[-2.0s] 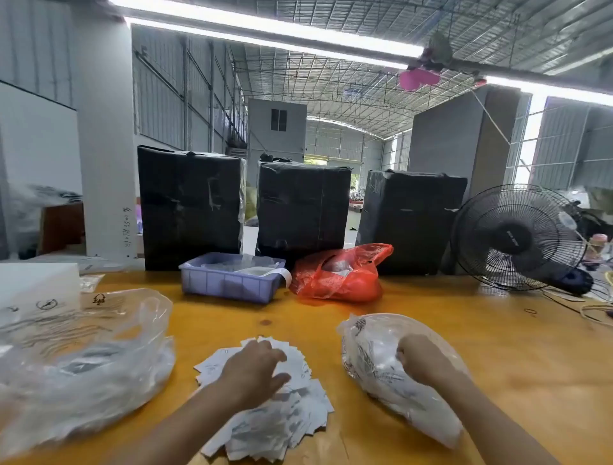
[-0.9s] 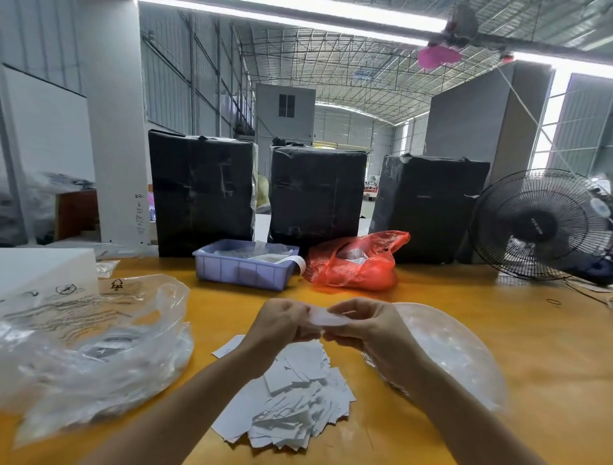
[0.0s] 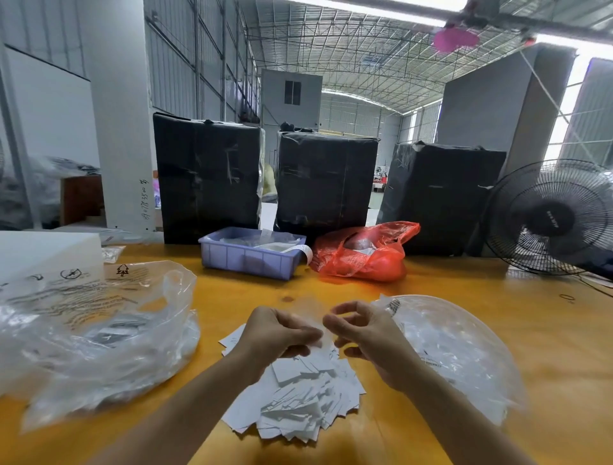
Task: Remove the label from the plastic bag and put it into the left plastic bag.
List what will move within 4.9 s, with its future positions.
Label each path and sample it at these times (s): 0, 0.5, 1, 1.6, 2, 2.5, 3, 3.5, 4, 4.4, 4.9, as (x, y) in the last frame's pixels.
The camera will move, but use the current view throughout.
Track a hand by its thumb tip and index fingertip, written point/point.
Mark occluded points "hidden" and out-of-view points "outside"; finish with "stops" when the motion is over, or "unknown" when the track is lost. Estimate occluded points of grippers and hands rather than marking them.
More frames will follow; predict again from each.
small white printed label: (322, 331) (325, 326) (327, 321) (346, 319) (337, 326) (346, 329) (344, 335) (339, 339) (340, 339) (336, 342) (334, 350)
small clear plastic sleeve: (308, 316) (304, 313) (308, 306) (300, 312) (298, 314) (296, 322) (300, 318) (302, 321) (300, 321) (302, 322) (314, 334)
left hand: (323, 334)/(315, 339) (316, 329)/(317, 337) (323, 316)/(327, 326) (310, 316)/(314, 322) (311, 312)/(316, 323) (319, 322)/(321, 325) (316, 323)/(316, 321) (320, 325)/(315, 321) (317, 322)/(311, 319) (318, 323)/(314, 321) (338, 342)/(332, 335)
right hand: (322, 319)/(325, 318) (444, 316)/(441, 328) (357, 307)/(349, 312) (348, 321)/(353, 316) (340, 331)/(347, 308) (347, 327)/(344, 327) (345, 330)/(340, 332) (341, 335)/(338, 335) (342, 336)/(340, 338) (338, 340)/(335, 344) (326, 340)/(344, 315)

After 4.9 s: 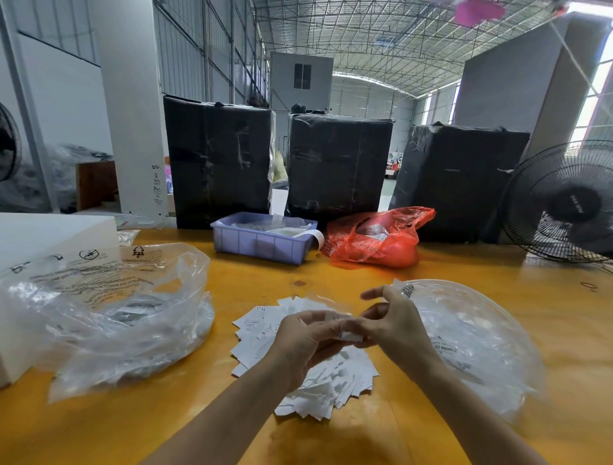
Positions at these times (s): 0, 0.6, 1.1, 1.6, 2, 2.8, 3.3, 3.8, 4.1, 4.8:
small white printed label: (349, 332) (312, 310) (324, 319) (323, 333) (331, 327) (364, 287) (358, 290) (353, 296) (347, 306) (324, 337)
small clear plastic sleeve: (328, 315) (314, 309) (325, 314) (323, 324) (329, 320) (320, 309) (329, 312) (326, 311) (323, 312) (324, 332)
left hand: (353, 323)/(346, 317) (333, 308)/(326, 309) (324, 301)/(326, 312) (330, 311)/(329, 314) (328, 313)/(326, 314) (327, 315)/(311, 306) (342, 320)/(328, 313) (330, 312)/(329, 311) (325, 307)/(328, 309) (332, 311)/(333, 319)
right hand: (340, 322)/(358, 297) (324, 301)/(322, 302) (336, 312)/(331, 305) (330, 317)/(331, 301) (335, 311)/(336, 307) (360, 285)/(359, 283) (351, 288)/(352, 289) (348, 294)/(349, 296) (340, 305)/(341, 305) (325, 316)/(319, 311)

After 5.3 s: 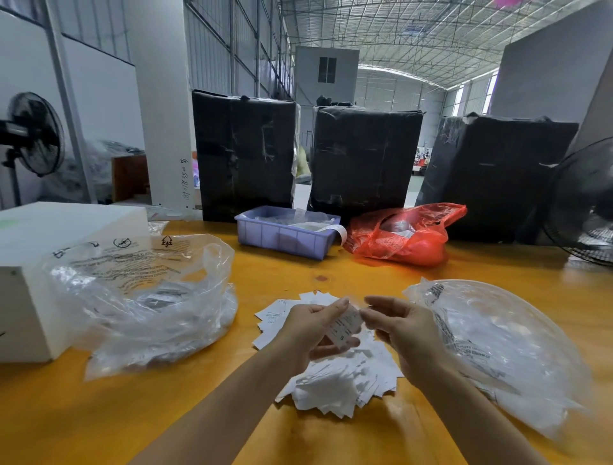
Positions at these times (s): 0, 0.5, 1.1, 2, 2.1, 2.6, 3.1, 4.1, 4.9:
small white printed label: (343, 326) hidden hidden (158, 295) stops
small clear plastic sleeve: (344, 322) (211, 240) (190, 262) (158, 295) stops
small white printed label: hidden hidden hidden hidden hidden hidden (359, 313) (358, 313) (376, 287)
small clear plastic sleeve: hidden hidden hidden (362, 321) (350, 321) (313, 309) (318, 306) (335, 304) (339, 306)
left hand: (352, 303)/(353, 317) (210, 238)/(203, 243) (221, 258)/(211, 248) (389, 328)/(374, 317) (365, 332)/(357, 327) (320, 311)/(306, 307) (319, 304)/(320, 307) (342, 313)/(330, 300) (347, 318)/(336, 302)
right hand: (358, 312)/(362, 299) (390, 288)/(390, 279) (475, 342)/(488, 351) (356, 319)/(361, 339) (355, 309)/(354, 332) (331, 327)/(345, 337) (362, 314)/(356, 323) (358, 312)/(358, 310) (382, 283)/(381, 281)

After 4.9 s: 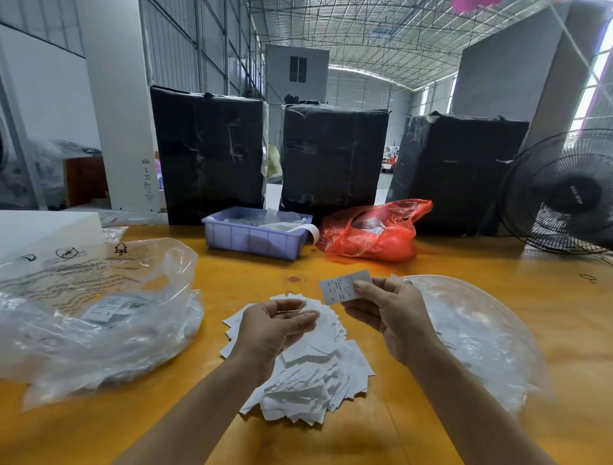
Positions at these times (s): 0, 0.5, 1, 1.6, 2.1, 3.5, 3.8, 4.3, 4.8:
small white printed label: (346, 287) (334, 296) (340, 289) (339, 292) (323, 315) hidden hidden (108, 309) (108, 309)
small clear plastic sleeve: (308, 309) (306, 309) (307, 307) (307, 307) (308, 313) (139, 247) (128, 269) (108, 309) (108, 309)
left hand: (317, 320)/(306, 305) (316, 317)/(307, 305) (315, 313)/(303, 303) (314, 311)/(302, 302) (309, 311)/(304, 306) (124, 255)/(125, 258) (81, 310)/(83, 308) (224, 261)/(218, 247) (345, 324)/(330, 307)
right hand: (352, 282)/(350, 280) (339, 289)/(341, 289) (345, 285)/(347, 284) (344, 285)/(347, 286) (326, 309)/(329, 310) (362, 283)/(357, 281) (454, 304)/(451, 315) (455, 332)/(460, 341) (388, 284)/(387, 290)

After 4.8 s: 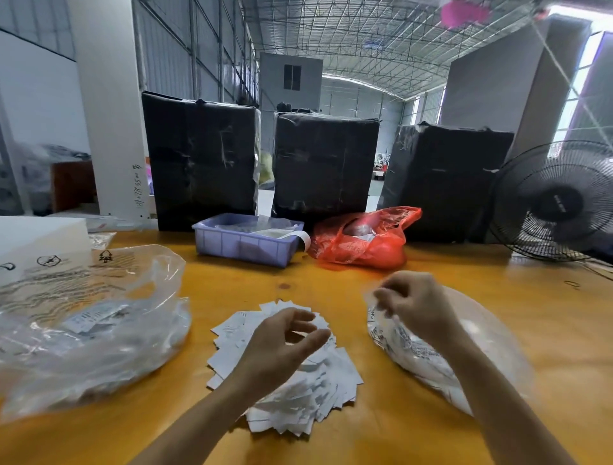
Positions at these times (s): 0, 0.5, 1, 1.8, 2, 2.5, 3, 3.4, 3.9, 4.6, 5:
white XXL label: hidden hidden hidden hidden hidden hidden (328, 334) (328, 307) (337, 301) (326, 311) (322, 323)
small clear plastic sleeve: (375, 296) (313, 334) (309, 328) (284, 325) (283, 322) (286, 324) (287, 323) (299, 325) (305, 326) stops
left hand: (333, 332)/(319, 315) (310, 332)/(305, 337) (308, 329)/(306, 326) (283, 314)/(281, 318) (281, 311)/(281, 316) (285, 314)/(285, 320) (284, 314)/(284, 318) (302, 319)/(300, 323) (308, 323)/(307, 324) (303, 320)/(304, 322) (307, 324)/(308, 328)
right hand: (376, 291)/(375, 298) (306, 315)/(305, 324) (312, 325)/(307, 322) (316, 363)/(314, 363) (332, 326)/(332, 340) (323, 362)/(328, 366) (333, 339)/(329, 344) (326, 318)/(328, 315) (321, 309)/(327, 301) (310, 323)/(313, 316) (317, 314)/(315, 315)

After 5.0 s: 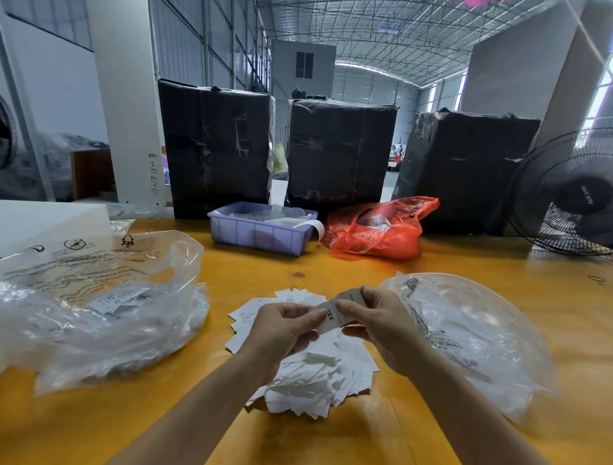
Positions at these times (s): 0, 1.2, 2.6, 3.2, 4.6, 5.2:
white XXL label: (339, 310) (345, 302) (342, 284) (346, 283) (359, 292) (357, 296)
small clear plastic sleeve: (321, 315) (320, 311) (315, 305) (312, 303) (312, 306) (305, 302)
left hand: (324, 311)/(325, 314) (322, 306)/(325, 313) (318, 305)/(321, 309) (314, 300)/(315, 304) (318, 305)/(316, 306) (325, 310)/(315, 301)
right hand: (334, 301)/(332, 301) (340, 296)/(342, 297) (356, 281)/(358, 282) (361, 281)/(362, 281) (338, 296)/(345, 293) (338, 299)/(345, 301)

